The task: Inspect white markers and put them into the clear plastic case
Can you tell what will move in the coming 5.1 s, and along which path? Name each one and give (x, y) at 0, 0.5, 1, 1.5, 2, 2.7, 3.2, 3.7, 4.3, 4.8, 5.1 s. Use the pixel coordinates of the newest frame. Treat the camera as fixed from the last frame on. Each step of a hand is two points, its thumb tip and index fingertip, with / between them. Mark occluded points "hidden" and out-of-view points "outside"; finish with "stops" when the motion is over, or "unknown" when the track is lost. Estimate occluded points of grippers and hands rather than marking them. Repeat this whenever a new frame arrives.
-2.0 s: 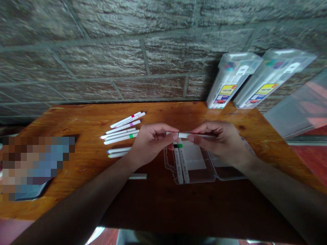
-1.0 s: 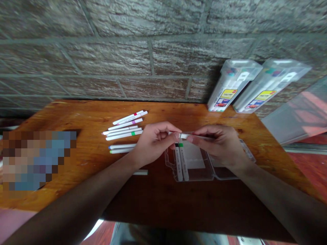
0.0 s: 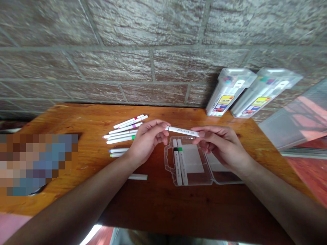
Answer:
white marker with dark end: (183, 131) (183, 132) (183, 132) (176, 133) (183, 142) (193, 159) (192, 159) (186, 149) (197, 138) (191, 160) (190, 160)
left hand: (170, 125)/(170, 126) (169, 125)/(169, 126) (169, 125)/(168, 126) (170, 122)/(166, 116) (185, 143)/(185, 137) (191, 161)/(196, 157) (192, 162)/(197, 157) (189, 153)/(190, 144) (183, 144)/(182, 141) (182, 150)/(188, 150) (183, 151)/(188, 151)
right hand: (198, 133)/(193, 129) (202, 136)/(192, 130) (203, 137)/(193, 131) (186, 148)/(182, 143) (187, 148)/(183, 147) (190, 148)/(183, 146) (190, 148)/(183, 146) (188, 148)/(182, 147) (200, 137)/(204, 136) (194, 160)/(192, 157) (193, 161)/(191, 157)

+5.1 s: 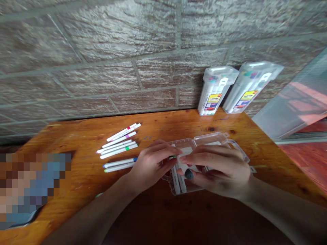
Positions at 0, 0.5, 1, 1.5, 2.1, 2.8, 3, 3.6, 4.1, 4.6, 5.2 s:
white marker with dark end: (183, 167) (183, 165) (186, 158) (172, 145) (186, 156) (185, 163) stops
left hand: (176, 157)/(181, 156) (176, 156)/(182, 155) (179, 158)/(181, 156) (168, 137)/(168, 139) (186, 173)/(184, 170) (193, 191)/(187, 189) (192, 191)/(183, 192) stops
right hand: (185, 167)/(180, 165) (185, 166)/(181, 163) (185, 161)/(186, 158) (177, 153)/(183, 152) (179, 154)/(177, 131) (177, 157)/(177, 144) (178, 156)/(175, 144) (179, 155)/(175, 144) (182, 149)/(176, 146) (182, 152)/(174, 148) (182, 154)/(174, 148)

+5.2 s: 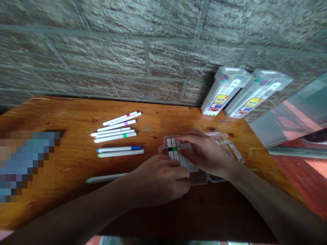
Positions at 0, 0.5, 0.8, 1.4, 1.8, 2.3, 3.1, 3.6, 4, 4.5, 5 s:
white marker with blue cap: (120, 149) (120, 149) (120, 149) (120, 149) (120, 149) (124, 147) (160, 129) (189, 124) (196, 124) stops
left hand: (187, 186)/(178, 187) (187, 183)/(178, 186) (187, 183)/(178, 184) (151, 133)/(155, 136) (130, 141)/(134, 141) (133, 150)/(132, 148) (164, 122)/(161, 122) (182, 110)/(178, 113) (172, 122)/(174, 120) (175, 131)/(182, 120) (177, 134)/(183, 122)
right hand: (181, 149)/(175, 142) (181, 148)/(175, 141) (183, 146)/(176, 142) (189, 137)/(184, 139) (191, 135)/(187, 139) (190, 136)/(186, 139) (190, 137)/(185, 141) (193, 136)/(190, 147) (203, 122)/(199, 126) (207, 120)/(204, 121) (206, 121)/(204, 122)

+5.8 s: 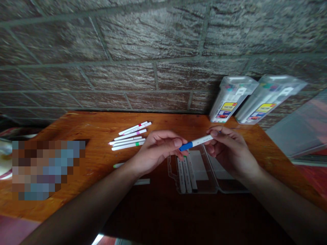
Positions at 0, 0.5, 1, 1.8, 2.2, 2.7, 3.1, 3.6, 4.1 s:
left hand: (184, 142)/(187, 142) (187, 155)/(187, 141) (187, 154)/(188, 140) (183, 142)/(185, 141) (183, 141)/(187, 142) (183, 142)/(187, 142) (184, 145)/(187, 142) (186, 151)/(188, 140) (186, 153)/(186, 142)

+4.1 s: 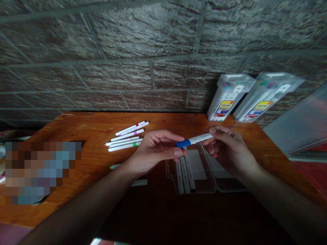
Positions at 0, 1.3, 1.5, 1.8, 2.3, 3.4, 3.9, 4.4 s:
left hand: (183, 153)/(184, 142) (182, 153)/(184, 140) (183, 147)/(184, 139) (180, 137)/(183, 134) (182, 141)/(180, 136) (183, 144)/(182, 137) (182, 140)/(180, 140) (183, 143)/(181, 139)
right hand: (208, 130)/(209, 134) (210, 130)/(210, 134) (210, 129)/(211, 134) (208, 130)/(211, 132) (205, 133)/(205, 137) (201, 136)/(201, 138) stops

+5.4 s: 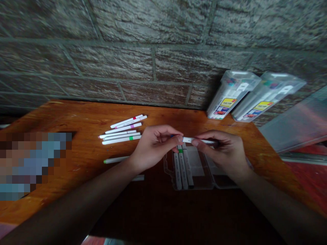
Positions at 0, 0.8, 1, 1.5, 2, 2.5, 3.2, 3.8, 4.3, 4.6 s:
white marker with blue cap: (195, 141) (192, 140) (189, 137) (187, 134) (186, 133) (183, 129) (179, 123) (179, 125) (183, 132) (181, 132)
left hand: (187, 140)/(185, 139) (182, 134)/(183, 136) (178, 130)/(179, 131) (173, 126)/(175, 129) (171, 123)/(173, 126) (167, 118)/(168, 122) (165, 114)/(165, 120) (172, 120)/(170, 122) (176, 125)/(179, 127) (176, 126)/(179, 129)
right hand: (193, 143)/(195, 140) (191, 143)/(190, 140) (193, 140)/(192, 137) (198, 137)/(195, 133) (203, 137)/(195, 131) (201, 138)/(190, 129) (196, 123)/(189, 122) (186, 126)/(185, 126) (178, 132)/(179, 139) (177, 135)/(178, 139)

